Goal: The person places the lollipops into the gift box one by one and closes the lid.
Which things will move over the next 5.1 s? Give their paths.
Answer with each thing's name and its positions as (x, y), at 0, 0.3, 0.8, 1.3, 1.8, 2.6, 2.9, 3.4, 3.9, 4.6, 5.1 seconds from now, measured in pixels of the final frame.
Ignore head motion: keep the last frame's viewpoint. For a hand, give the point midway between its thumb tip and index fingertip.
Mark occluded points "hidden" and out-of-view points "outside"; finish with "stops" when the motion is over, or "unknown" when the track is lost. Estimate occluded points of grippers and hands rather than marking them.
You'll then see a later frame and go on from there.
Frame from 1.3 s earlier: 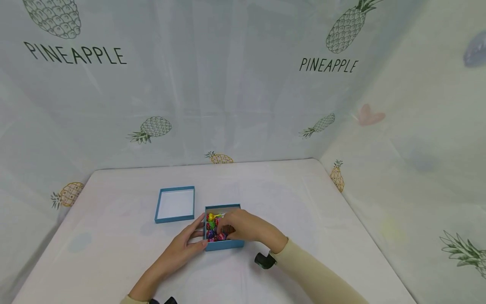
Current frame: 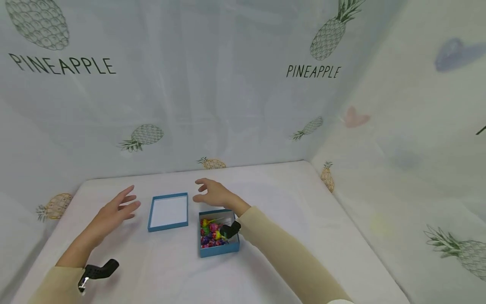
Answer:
blue gift box lid: (169, 212) (169, 212) (170, 212) (172, 203) (185, 190) (207, 188) (208, 188) (209, 183) (212, 185) stops
left hand: (133, 197) (140, 202) (151, 203) (154, 195) (166, 181) (190, 179) (191, 182) (193, 185) (195, 190) (198, 192) (196, 194)
right hand: (192, 193) (187, 195) (184, 202) (185, 191) (200, 177) (225, 172) (227, 174) (229, 181) (229, 185) (231, 191) (232, 190)

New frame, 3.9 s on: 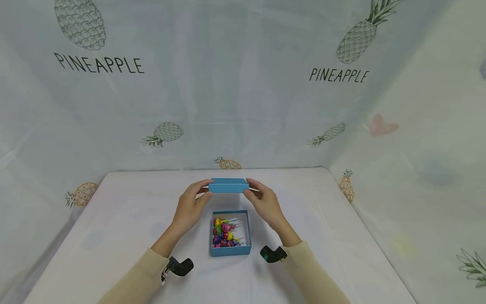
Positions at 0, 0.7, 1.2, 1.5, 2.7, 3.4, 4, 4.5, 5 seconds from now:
blue gift box lid: (229, 185) (231, 186) (230, 187) (231, 187) (230, 204) (232, 214) (230, 220) (231, 224) (230, 226)
left hand: (212, 189) (215, 192) (213, 193) (213, 194) (213, 212) (213, 222) (213, 228) (213, 232) (212, 234)
right hand: (246, 187) (247, 192) (248, 192) (249, 194) (249, 212) (251, 222) (250, 229) (250, 232) (250, 235)

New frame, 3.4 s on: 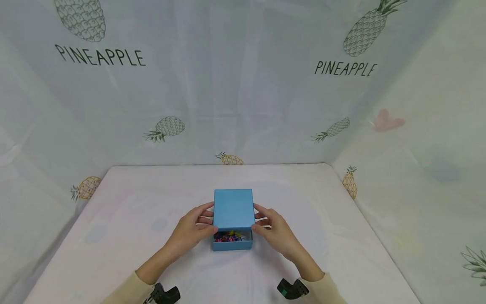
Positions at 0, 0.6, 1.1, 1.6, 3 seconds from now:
blue gift box lid: (234, 209) (232, 216) (233, 220) (232, 222) (232, 225)
left hand: (215, 218) (215, 223) (215, 227) (215, 229) (214, 233)
right hand: (253, 218) (252, 225) (253, 228) (252, 231) (251, 235)

